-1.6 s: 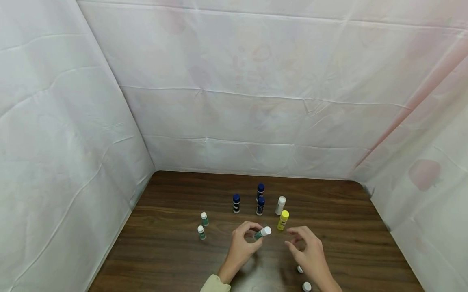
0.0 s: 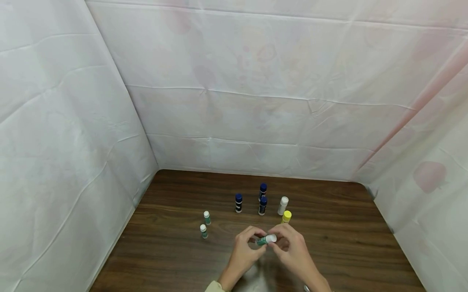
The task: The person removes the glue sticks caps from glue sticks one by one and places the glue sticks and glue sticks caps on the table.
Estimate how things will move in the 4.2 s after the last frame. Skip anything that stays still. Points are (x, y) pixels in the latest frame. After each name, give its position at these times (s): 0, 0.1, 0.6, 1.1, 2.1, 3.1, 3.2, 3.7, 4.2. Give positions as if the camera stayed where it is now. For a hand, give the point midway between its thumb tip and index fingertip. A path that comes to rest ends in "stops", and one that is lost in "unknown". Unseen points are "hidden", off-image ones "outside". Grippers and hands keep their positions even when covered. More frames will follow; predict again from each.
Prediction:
small green glue stick: (263, 241) (262, 241) (262, 242) (261, 242) (256, 242) (243, 241) (242, 241) (236, 241) (228, 243)
left hand: (266, 242) (266, 243) (265, 244) (265, 244) (257, 245) (244, 244) (242, 244) (235, 244) (228, 246)

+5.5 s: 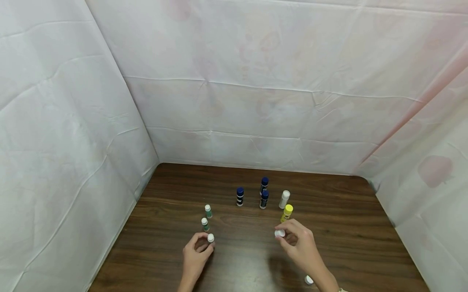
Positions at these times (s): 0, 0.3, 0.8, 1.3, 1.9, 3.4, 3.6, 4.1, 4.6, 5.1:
white glue stick cap: (280, 233) (280, 234) (280, 234) (283, 234) (293, 236) (307, 241) (309, 243) (313, 247) (315, 253) (317, 259)
left hand: (210, 243) (207, 244) (204, 244) (202, 245) (202, 245) (241, 227) (248, 225) (259, 224) (269, 222) (277, 218)
right hand: (276, 237) (276, 237) (276, 238) (279, 237) (289, 239) (306, 244) (307, 246) (312, 250) (312, 255) (315, 261)

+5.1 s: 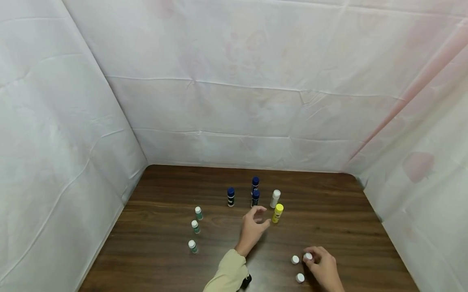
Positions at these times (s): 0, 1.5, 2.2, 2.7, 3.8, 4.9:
yellow glue stick: (277, 216) (276, 214) (271, 221) (266, 229) (254, 235) (250, 238)
yellow glue stick cap: (279, 208) (278, 208) (274, 215) (270, 223) (264, 231) (266, 236)
left hand: (268, 217) (277, 216) (272, 223) (269, 229) (259, 236) (257, 240)
right hand: (305, 259) (308, 263) (307, 252) (304, 244) (279, 233) (262, 240)

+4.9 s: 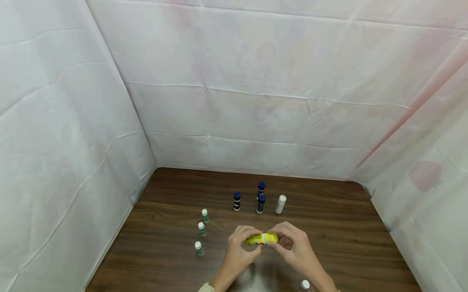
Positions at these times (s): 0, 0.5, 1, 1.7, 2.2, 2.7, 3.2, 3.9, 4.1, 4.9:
yellow glue stick: (256, 239) (256, 243) (255, 243) (248, 244) (239, 247) (226, 253) (211, 259) (199, 260) (197, 260) (195, 261)
yellow glue stick cap: (271, 238) (273, 239) (275, 236) (276, 234) (279, 234) (282, 234) (287, 235) (293, 237) (294, 239) (299, 242)
left hand: (262, 243) (260, 245) (259, 244) (249, 247) (239, 250) (226, 257) (210, 262) (198, 264) (197, 263) (195, 264)
right hand: (268, 242) (269, 243) (271, 241) (273, 239) (275, 238) (279, 239) (283, 239) (290, 242) (291, 243) (296, 245)

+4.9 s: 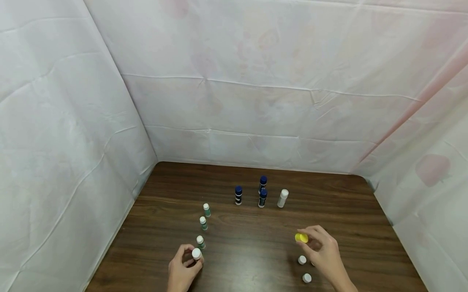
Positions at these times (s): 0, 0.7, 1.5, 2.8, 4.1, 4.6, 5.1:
yellow glue stick cap: (301, 238) (308, 245) (315, 255) (321, 273) (320, 281) stops
left hand: (197, 259) (205, 237) (229, 220) (252, 209) (260, 200) stops
right hand: (298, 241) (305, 248) (311, 257) (318, 275) (316, 283) unknown

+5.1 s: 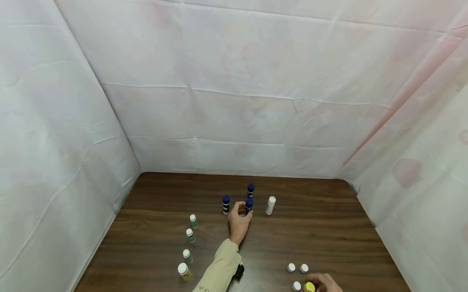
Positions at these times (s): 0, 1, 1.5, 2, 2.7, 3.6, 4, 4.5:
dark blue glue stick: (249, 207) (250, 212) (251, 216) (252, 223) (254, 233) (254, 244) (257, 247) (258, 250)
left hand: (248, 209) (250, 214) (251, 220) (252, 227) (253, 237) (254, 248) (257, 251) (258, 253)
right hand: (309, 290) (307, 269) (304, 260) (299, 251) (292, 246) (274, 244) (265, 248) (260, 252)

